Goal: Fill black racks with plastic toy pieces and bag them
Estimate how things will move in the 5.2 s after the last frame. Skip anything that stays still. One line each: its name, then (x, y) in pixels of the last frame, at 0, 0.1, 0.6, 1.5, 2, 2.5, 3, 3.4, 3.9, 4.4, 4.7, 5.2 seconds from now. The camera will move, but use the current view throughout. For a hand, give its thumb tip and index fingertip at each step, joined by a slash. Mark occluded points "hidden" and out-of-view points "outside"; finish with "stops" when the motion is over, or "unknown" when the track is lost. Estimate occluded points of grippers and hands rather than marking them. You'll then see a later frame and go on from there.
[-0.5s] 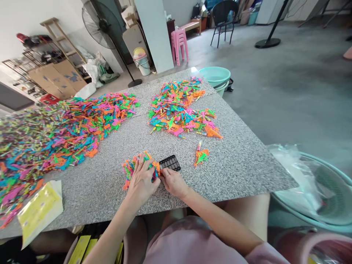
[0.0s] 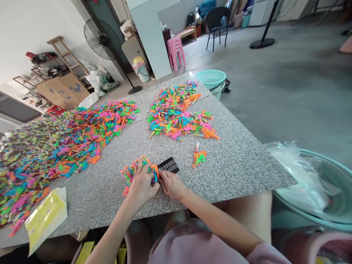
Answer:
blue and orange plastic toy gun: (155, 173) (156, 173) (156, 170) (186, 181) (192, 172) (191, 178) (189, 178) (184, 171) (180, 181) (185, 179) (187, 179) (182, 178)
left hand: (154, 183)/(154, 185) (156, 184)/(154, 186) (153, 181)/(159, 177) (187, 188)/(188, 183) (188, 182)/(195, 179) (191, 186)/(194, 184) (194, 183)/(194, 183) (190, 179)/(190, 176) (184, 179)/(182, 179) (188, 178)/(185, 177) (191, 179)/(188, 176) (186, 177)/(184, 175)
right hand: (159, 180)/(159, 180) (159, 180)/(159, 181) (159, 179)/(157, 178) (187, 184)/(190, 183) (190, 175)/(195, 181) (191, 179)/(196, 187) (188, 177)/(191, 182) (192, 174)/(194, 177) (199, 189)/(196, 184) (197, 185)/(196, 182) (199, 184)/(198, 181) (194, 185)/(192, 186)

